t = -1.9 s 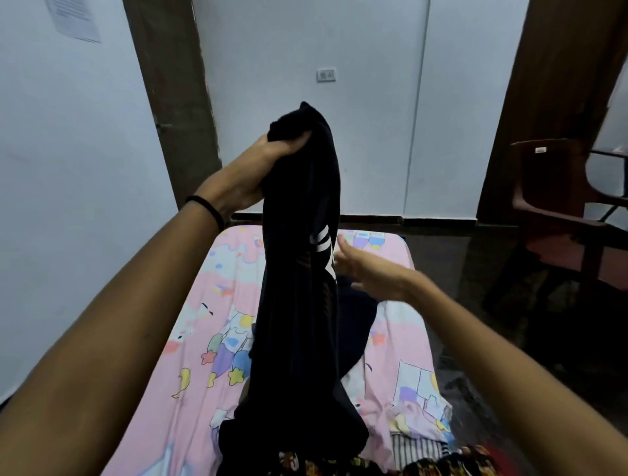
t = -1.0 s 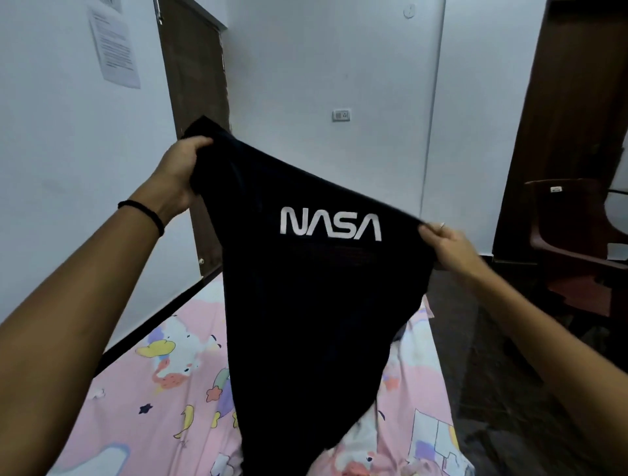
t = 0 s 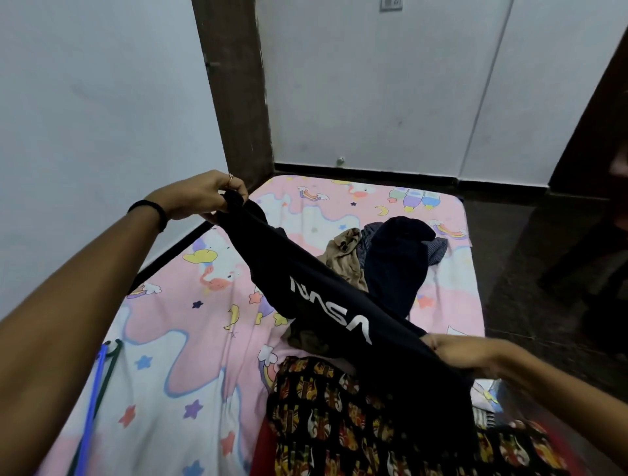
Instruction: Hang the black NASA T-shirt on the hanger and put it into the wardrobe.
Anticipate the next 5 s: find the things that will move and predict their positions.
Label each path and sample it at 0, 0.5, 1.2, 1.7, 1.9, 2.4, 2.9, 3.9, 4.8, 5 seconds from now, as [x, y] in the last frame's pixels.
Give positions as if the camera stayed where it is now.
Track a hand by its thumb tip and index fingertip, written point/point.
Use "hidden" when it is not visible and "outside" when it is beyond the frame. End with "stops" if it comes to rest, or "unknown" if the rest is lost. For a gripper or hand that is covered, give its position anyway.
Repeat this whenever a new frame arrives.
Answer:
black NASA T-shirt: [358, 343] [369, 276] [375, 288] [418, 146] outside [442, 2] [365, 305] [371, 368] stops
blue plastic hanger: hidden hidden hidden hidden hidden hidden hidden [43, 420] [89, 380] [192, 309]
left hand: [227, 207]/[240, 210] [263, 190]/[248, 200] [253, 180]/[262, 184] outside outside outside [292, 232]/[291, 238] [184, 313]/[184, 319] [103, 347]/[110, 359] [200, 283]/[210, 288]
right hand: [413, 372]/[418, 380] [495, 182]/[499, 207] [487, 205]/[499, 201] outside unknown

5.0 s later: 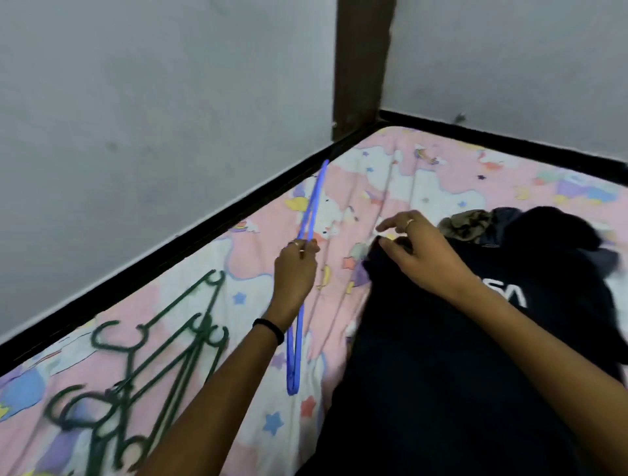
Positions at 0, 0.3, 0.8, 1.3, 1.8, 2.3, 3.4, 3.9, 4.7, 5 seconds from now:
black NASA T-shirt: [471, 373] [471, 373] [471, 373] [471, 373] [464, 357] [463, 354] [483, 350] [477, 350] [469, 355] [479, 345]
blue plastic hanger: [304, 275] [482, 274] [572, 255] outside outside outside [542, 210] [509, 201] [502, 208] [513, 201]
left hand: [312, 244]/[321, 251] [481, 318]/[471, 313] [507, 287]/[529, 286] [457, 256]/[457, 241] [472, 248]/[469, 243] [455, 239]/[454, 239] [484, 238]/[481, 227] [471, 207]/[458, 214] [461, 211]/[455, 217] [469, 207]/[474, 205]
right hand: [383, 240]/[376, 233] [564, 239]/[568, 220] [605, 264]/[596, 289] outside outside outside [562, 198]/[569, 218] [582, 189]/[584, 189] [539, 278]/[548, 269] [615, 276]/[603, 260]

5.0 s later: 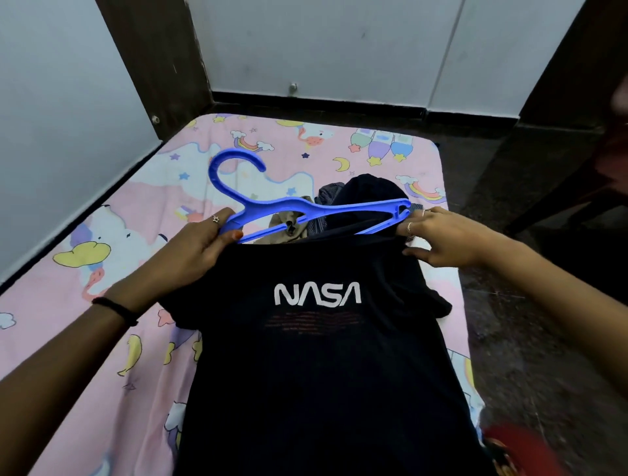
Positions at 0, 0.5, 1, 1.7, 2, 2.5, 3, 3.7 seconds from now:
black NASA T-shirt: [324, 358] [317, 386] [326, 386] [382, 378] [619, 321] outside hidden hidden
blue plastic hanger: [270, 218] [250, 229] [338, 209] hidden hidden hidden hidden hidden
left hand: [241, 228]/[246, 224] [219, 240]/[212, 236] [303, 211]/[297, 216] unknown
right hand: [405, 250]/[394, 235] [402, 236]/[395, 227] [419, 232]/[402, 228] outside unknown

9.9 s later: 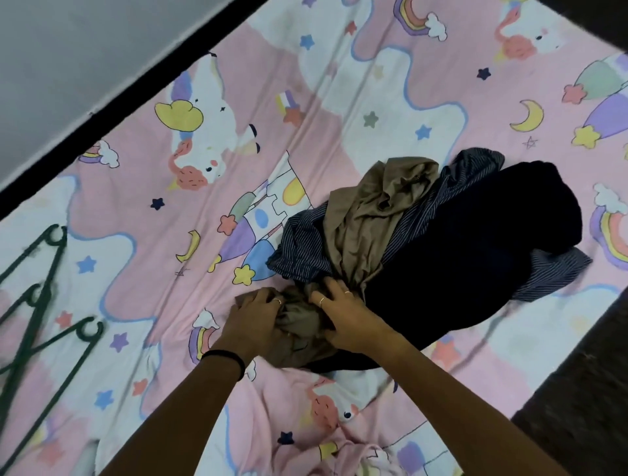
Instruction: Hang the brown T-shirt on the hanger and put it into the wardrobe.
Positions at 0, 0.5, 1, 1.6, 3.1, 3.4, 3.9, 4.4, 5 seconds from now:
brown T-shirt with orange print: [339, 255] [350, 260] hidden hidden hidden hidden hidden [185, 428] [264, 360]
left hand: [280, 321]/[280, 297] [307, 260]/[293, 265] unknown
right hand: [321, 334]/[311, 294] [363, 280]/[348, 255] unknown

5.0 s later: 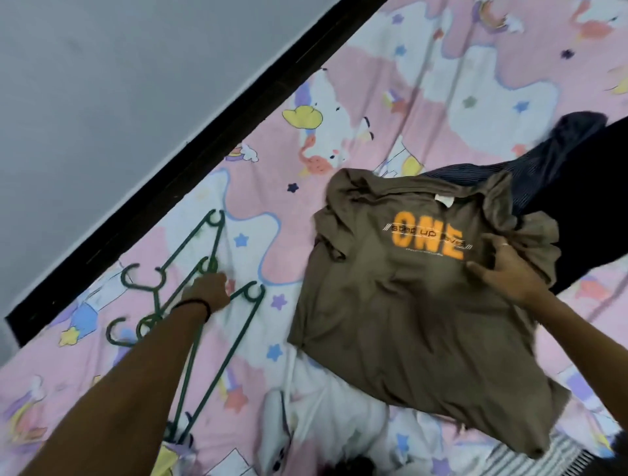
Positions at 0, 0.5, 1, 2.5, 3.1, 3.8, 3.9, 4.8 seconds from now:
brown T-shirt with orange print: [422, 299] [422, 299] [422, 299] [404, 281] [415, 272] [408, 278] [407, 278] [409, 269]
green plastic hanger: [208, 343] [219, 307] [479, 246] [583, 125] [531, 94] [507, 97] [498, 96] [515, 84]
left hand: [235, 293]/[223, 286] [248, 253]/[254, 250] [471, 277]/[480, 286] [397, 134]/[403, 132] [424, 135]/[429, 138] [399, 138]/[406, 147] [392, 136]/[397, 145] [376, 140]/[403, 142]
right hand: [465, 266]/[483, 239] [471, 243]/[474, 230] [475, 229]/[452, 238] [565, 129]/[553, 132] [466, 111]/[467, 120] [463, 180]/[478, 174] [462, 182]/[466, 166] [483, 174]/[484, 168]

